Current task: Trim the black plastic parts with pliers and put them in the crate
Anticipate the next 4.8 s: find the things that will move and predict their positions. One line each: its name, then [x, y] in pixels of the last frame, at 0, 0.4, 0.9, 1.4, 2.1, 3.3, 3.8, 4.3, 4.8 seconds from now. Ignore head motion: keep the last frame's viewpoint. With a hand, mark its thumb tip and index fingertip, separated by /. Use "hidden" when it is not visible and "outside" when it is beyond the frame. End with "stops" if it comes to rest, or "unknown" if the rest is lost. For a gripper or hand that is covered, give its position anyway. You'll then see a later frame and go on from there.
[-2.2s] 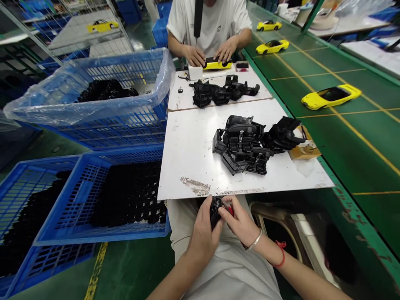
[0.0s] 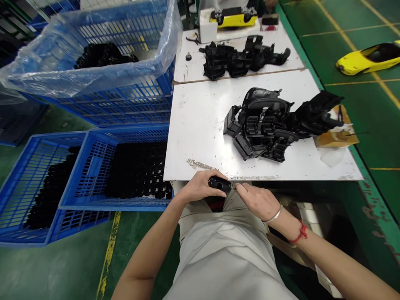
right hand: [245, 190]/[239, 191] [240, 188]/[235, 190] [241, 190]/[235, 191] [239, 190]/[232, 190] [239, 190]/[233, 190] [237, 191]/[234, 192] [240, 192]/[236, 194] stops

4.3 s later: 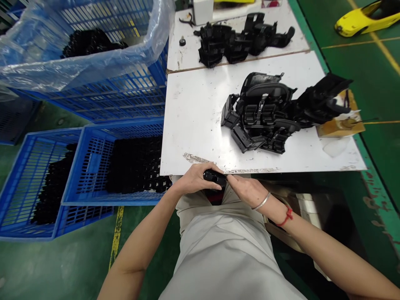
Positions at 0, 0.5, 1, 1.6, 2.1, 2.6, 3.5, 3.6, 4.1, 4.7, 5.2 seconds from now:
red utility knife: [228, 177] [229, 177] [229, 177] [229, 177] [233, 180] [233, 180] [233, 180] [234, 182] [235, 181] [233, 180] [230, 180]
right hand: [237, 183]/[231, 185] [239, 184]/[233, 185] [237, 184]/[231, 184] [233, 184]/[232, 187] [233, 186]/[239, 191] [232, 186]/[237, 190] [233, 186]/[239, 191] [233, 188]/[238, 193] [234, 186]/[240, 190] [231, 185]/[240, 190] [228, 184]/[235, 189]

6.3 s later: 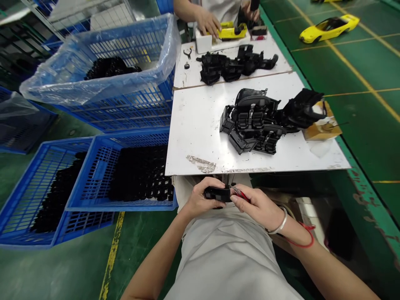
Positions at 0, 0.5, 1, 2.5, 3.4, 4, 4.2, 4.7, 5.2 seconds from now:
red utility knife: [242, 196] [238, 200] [252, 172] hidden [271, 153] [272, 160] [278, 164] [242, 168] [243, 211]
black plastic part: [217, 194] [218, 194] [202, 153] [259, 100] [224, 112] [224, 108] stops
black plastic part: hidden hidden hidden [253, 107] [226, 119] [225, 115] [226, 115] [214, 167] [214, 202]
pile of black plastic parts: [251, 124] [251, 124] [251, 124] [251, 124] [231, 136] [228, 131] stops
left hand: [227, 206]/[223, 189] [223, 205]/[223, 189] [189, 146]/[199, 150] [289, 89]/[287, 91] [245, 107]/[243, 103] [224, 118]/[220, 109] [222, 115]/[221, 107] [203, 164]/[197, 154] [208, 198]/[205, 187]
right hand: [232, 197]/[234, 202] [229, 202]/[232, 208] [243, 169]/[236, 170] unknown

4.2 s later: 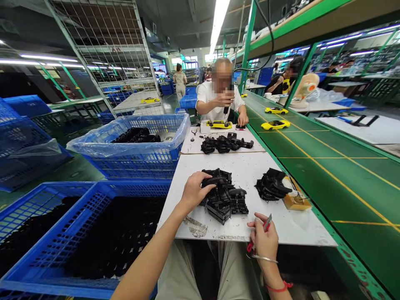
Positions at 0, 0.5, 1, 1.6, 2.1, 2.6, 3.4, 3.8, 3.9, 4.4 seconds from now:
red utility knife: [261, 232] [230, 233] [231, 294] [234, 290] [221, 258] [219, 248] stops
black plastic part: [214, 184] [204, 229] [201, 275] [194, 265] [199, 247] [200, 242] stops
left hand: [212, 183]/[211, 178] [194, 224]/[190, 213] [195, 268]/[194, 252] [206, 270]/[202, 249] [208, 255]/[206, 237] stops
right hand: [254, 215]/[255, 214] [219, 229]/[217, 224] [215, 274]/[215, 262] [222, 261]/[220, 263] [217, 251]/[218, 261] [209, 249]/[218, 254] [209, 249]/[217, 253] [210, 250]/[217, 253] stops

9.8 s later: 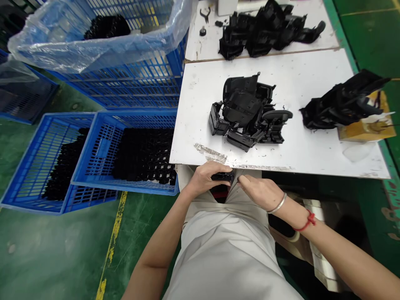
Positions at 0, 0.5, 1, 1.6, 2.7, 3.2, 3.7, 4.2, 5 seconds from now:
red utility knife: [238, 178] [238, 177] [239, 177] [239, 178] [239, 179] [237, 178] [238, 180] [250, 194] [244, 198]
black plastic part: [223, 177] [223, 176] [222, 176] [222, 176] [221, 176] [221, 175] [222, 176] [221, 177] [221, 193]
left hand: [231, 185]/[230, 171] [231, 184]/[231, 171] [230, 184]/[230, 170] [231, 184]/[230, 171] [230, 183]/[230, 172] [230, 184]/[229, 169] [230, 184]/[229, 168] [231, 186]/[228, 171] [227, 217]/[220, 180]
right hand: [238, 184]/[241, 185] [240, 182]/[241, 184] [240, 182]/[243, 182] [243, 181]/[243, 182] [246, 182]/[243, 184] [239, 182]/[240, 183] [236, 184]/[239, 187] [237, 178]/[240, 185] [226, 195]/[226, 189]

